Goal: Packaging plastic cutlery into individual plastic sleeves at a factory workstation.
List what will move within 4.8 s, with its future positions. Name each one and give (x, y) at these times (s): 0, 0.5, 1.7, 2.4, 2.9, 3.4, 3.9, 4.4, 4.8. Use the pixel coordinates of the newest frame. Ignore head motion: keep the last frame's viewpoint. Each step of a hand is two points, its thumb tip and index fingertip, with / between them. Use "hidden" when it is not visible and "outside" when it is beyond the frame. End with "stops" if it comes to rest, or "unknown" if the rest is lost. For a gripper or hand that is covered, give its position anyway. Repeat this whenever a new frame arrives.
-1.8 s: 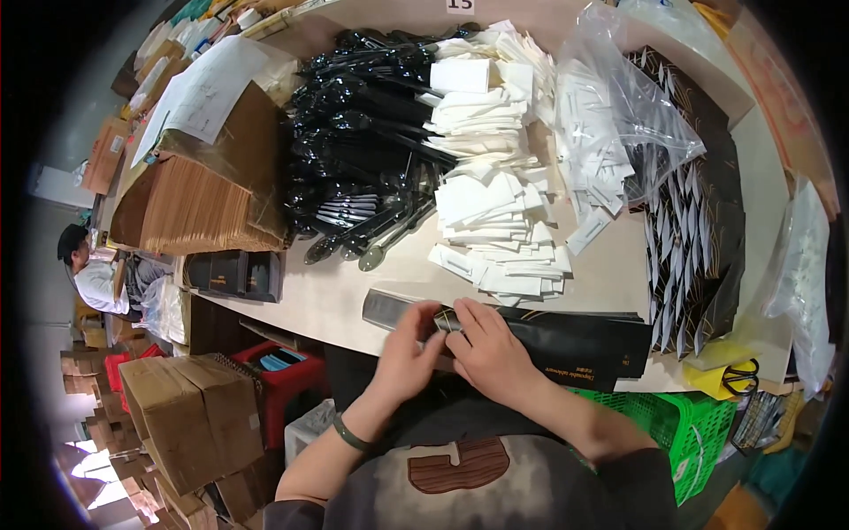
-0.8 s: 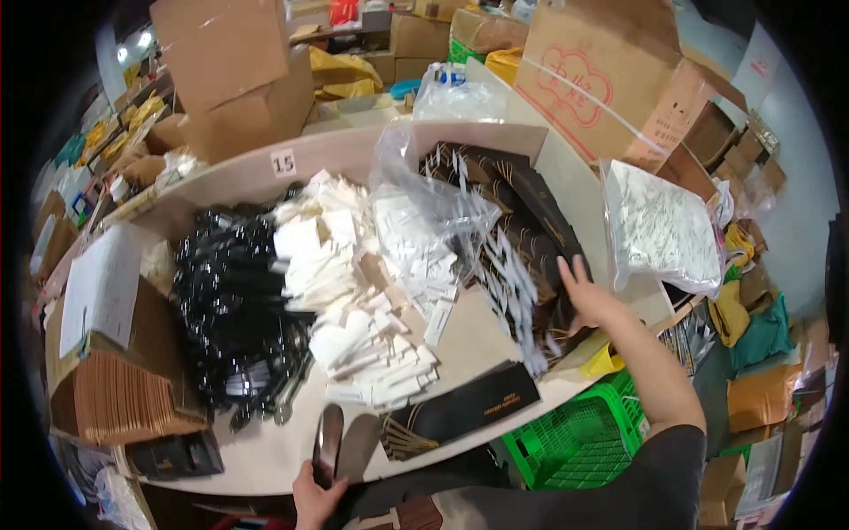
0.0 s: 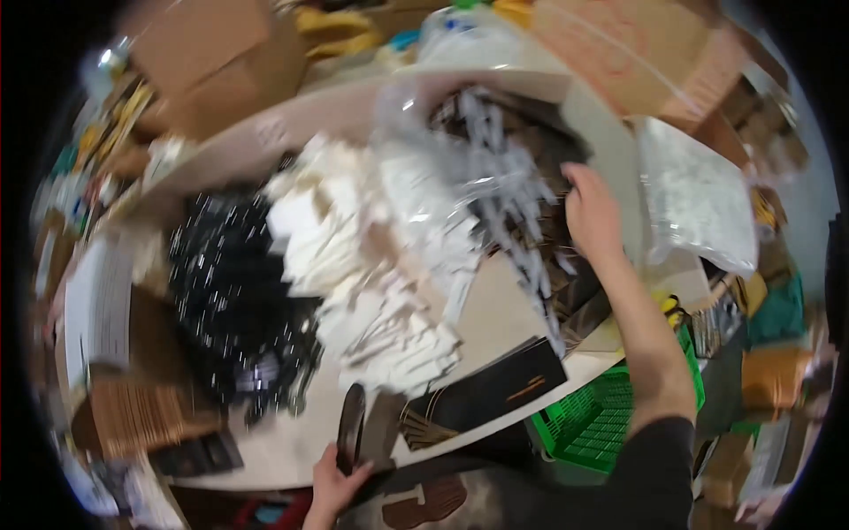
metal loading tray: (350, 429) (367, 423) (346, 454) (346, 454) (346, 454) (346, 454) (346, 454) (356, 442) (298, 401)
black sleeve with gold print: (483, 395) (475, 395) (478, 387) (478, 387) (478, 387) (478, 387) (478, 387) (471, 407) (593, 284)
smoky plastic spoon: hidden hidden (281, 398) (305, 450) (348, 465) (348, 465) (348, 465) hidden hidden
folded white napkin: hidden hidden (359, 319) (330, 465) (346, 464) (346, 464) (346, 464) hidden hidden
pair of wooden chopsticks: hidden hidden hidden hidden hidden (138, 399) (340, 445) hidden hidden
left hand: (372, 468)/(349, 460) (375, 467)/(357, 446) (289, 401)/(282, 393) (305, 451)/(305, 452) (172, 414)/(170, 408) (150, 407)/(145, 403) (304, 465)/(301, 458) (380, 465)/(349, 429) (300, 439)/(286, 434)
right hand: (559, 202)/(558, 188) (407, 437)/(431, 426) (386, 311)/(387, 304) (367, 454)/(363, 443) (377, 458)/(357, 444) (395, 455)/(368, 445) (405, 456)/(378, 448) (390, 454)/(380, 442) (475, 358)/(502, 346)

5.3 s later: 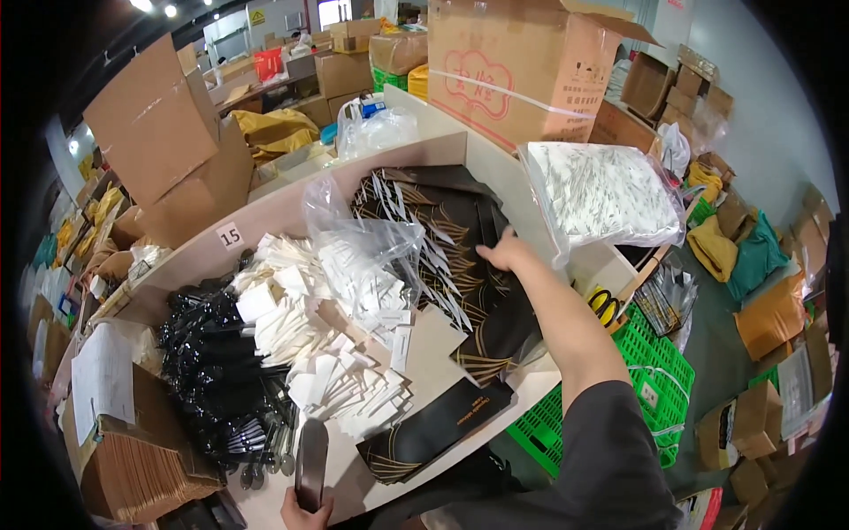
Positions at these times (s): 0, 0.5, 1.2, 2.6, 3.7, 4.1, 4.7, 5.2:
metal loading tray: (310, 464) (338, 457) (407, 441) (337, 489) stops
black sleeve with gold print: (436, 429) (429, 434) (438, 414) (411, 439) stops
smoky plastic spoon: hidden hidden hidden (269, 445) (311, 497) (321, 500) stops
folded white napkin: hidden hidden hidden (315, 372) (320, 487) stops
small white toothpick packet: (399, 348) (399, 348) (399, 348) hidden (337, 478) (338, 477) (339, 475) hidden
pair of wooden chopsticks: hidden hidden hidden hidden hidden hidden (156, 453) (141, 467)
left hand: (326, 498)/(308, 498) (359, 498)/(342, 493) (394, 503)/(379, 489) (285, 463)/(274, 451) (335, 503)/(332, 491) (176, 477)/(174, 477) (165, 465)/(159, 466) (171, 494)/(169, 485)
right hand: (473, 250)/(509, 228) (471, 417)/(457, 396) (393, 475)/(390, 455) (335, 363)/(331, 357) (373, 490)/(346, 478) (379, 499)/(352, 492) (390, 483)/(362, 479) (399, 483)/(372, 478)

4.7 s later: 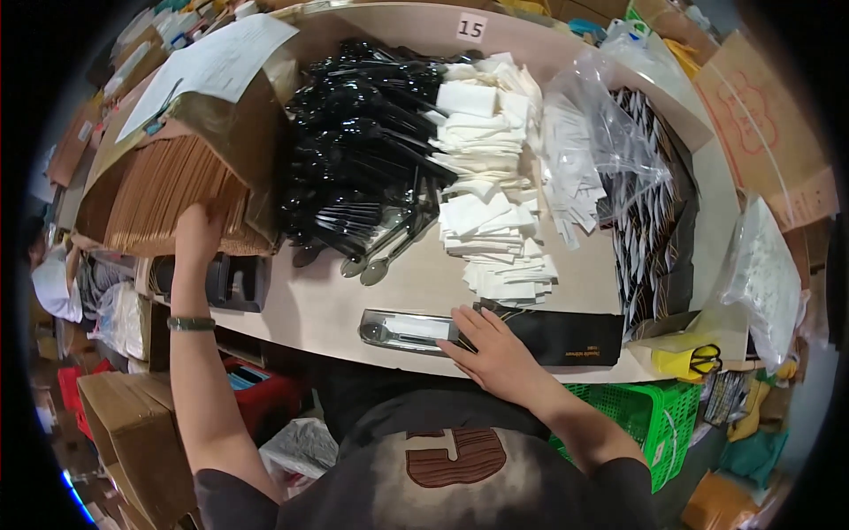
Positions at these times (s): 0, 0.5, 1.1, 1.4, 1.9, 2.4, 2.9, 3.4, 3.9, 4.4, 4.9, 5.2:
metal loading tray: (409, 333) (409, 333) (409, 333) (402, 324) (418, 343) (466, 322) (434, 325) (440, 343) (401, 339) stops
black sleeve with gold print: (547, 337) (547, 337) (547, 337) (534, 354) (563, 349) hidden hidden hidden hidden hidden hidden hidden
black sleeve with gold print: hidden hidden hidden hidden hidden (539, 345) (559, 336) (535, 339) stops
smoky plastic spoon: (403, 338) (403, 338) (418, 354) hidden hidden hidden hidden hidden hidden hidden hidden hidden
smoky plastic spoon: hidden hidden hidden hidden hidden hidden hidden hidden (391, 241) (381, 239) (388, 319) (387, 319)
folded white napkin: hidden hidden hidden hidden hidden hidden hidden hidden (466, 213) (399, 336) (399, 352) (405, 336)
small white toothpick packet: hidden hidden hidden hidden hidden hidden (571, 240) (571, 222) (494, 270) (404, 324) stops
pair of wooden chopsticks: (212, 192) (184, 199) (412, 332) hidden hidden hidden hidden hidden hidden hidden hidden hidden
left hand: (214, 209)/(204, 208) (201, 245)/(206, 234) (395, 337)/(379, 319) (445, 351)/(439, 317) (414, 366)/(403, 312) (430, 377)/(431, 348) (398, 363)/(393, 325) (419, 358)/(424, 307) (378, 269)/(375, 251) (366, 257)/(361, 251) (376, 327)/(375, 320) (368, 327)/(367, 325)
right hand: (460, 366)/(441, 346) (468, 372)/(450, 351) (449, 374)/(442, 347) (456, 367)/(456, 343) (444, 365)/(435, 344) (562, 344)/(572, 314) (469, 337)/(483, 342) (542, 243)/(549, 246) (485, 222)/(486, 219) (422, 338)/(427, 331) (415, 360)/(415, 354) (421, 341)/(420, 319)

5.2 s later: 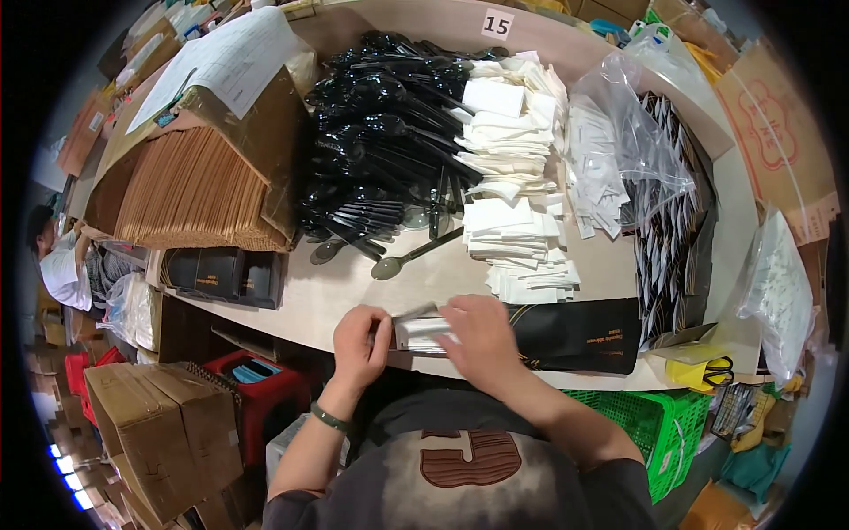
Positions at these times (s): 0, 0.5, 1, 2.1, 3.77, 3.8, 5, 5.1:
metal loading tray: (417, 335) (417, 335) (417, 335) (457, 325) (420, 338) stops
black sleeve with gold print: (557, 337) (557, 337) (557, 337) (617, 324) hidden hidden hidden hidden
smoky plastic spoon: (405, 317) (420, 334) (420, 334) hidden hidden hidden hidden hidden
smoky plastic spoon: (414, 254) (414, 254) (414, 254) (414, 254) (423, 253) (425, 252) (400, 310) (400, 321)
folded white napkin: hidden hidden hidden hidden (513, 211) (507, 214) (406, 339) (408, 338)
pair of wooden chopsticks: hidden (234, 197) (276, 242) hidden hidden hidden hidden hidden
left hand: (386, 325)/(385, 322) (245, 207)/(241, 212) (272, 289)/(278, 289) (415, 329)/(413, 305) (393, 285)/(398, 270) (399, 277)/(402, 264) (382, 319)/(384, 320) (380, 327)/(382, 327)
right hand: (441, 341)/(441, 319) (463, 365)/(452, 342) (487, 362)/(466, 344) (524, 319)/(532, 311) (541, 225)/(539, 219) (525, 222)/(524, 219) (437, 351)/(441, 326) (451, 355)/(453, 327)

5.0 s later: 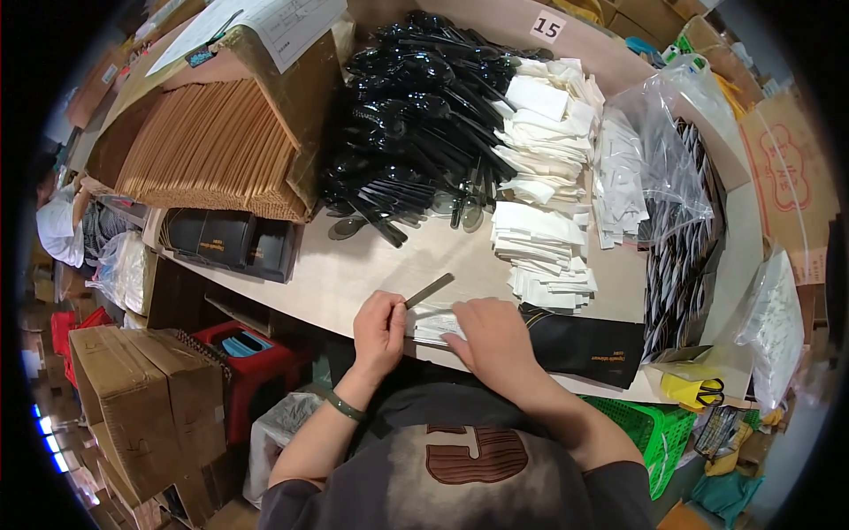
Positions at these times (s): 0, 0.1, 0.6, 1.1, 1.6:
smoky plastic spoon: (417, 297) (416, 308) (409, 312) (380, 292) (431, 315)
small white toothpick packet: (438, 322) (440, 323) (428, 337) (428, 337) hidden
left hand: (397, 304)/(399, 305) (395, 312)/(396, 312) (394, 308)/(391, 299) (357, 296)/(350, 293) (222, 138)/(207, 122)
right hand: (451, 342)/(459, 318) (466, 348)/(473, 319) (464, 355)/(464, 328) (471, 349)/(476, 315) (466, 357)/(455, 329)

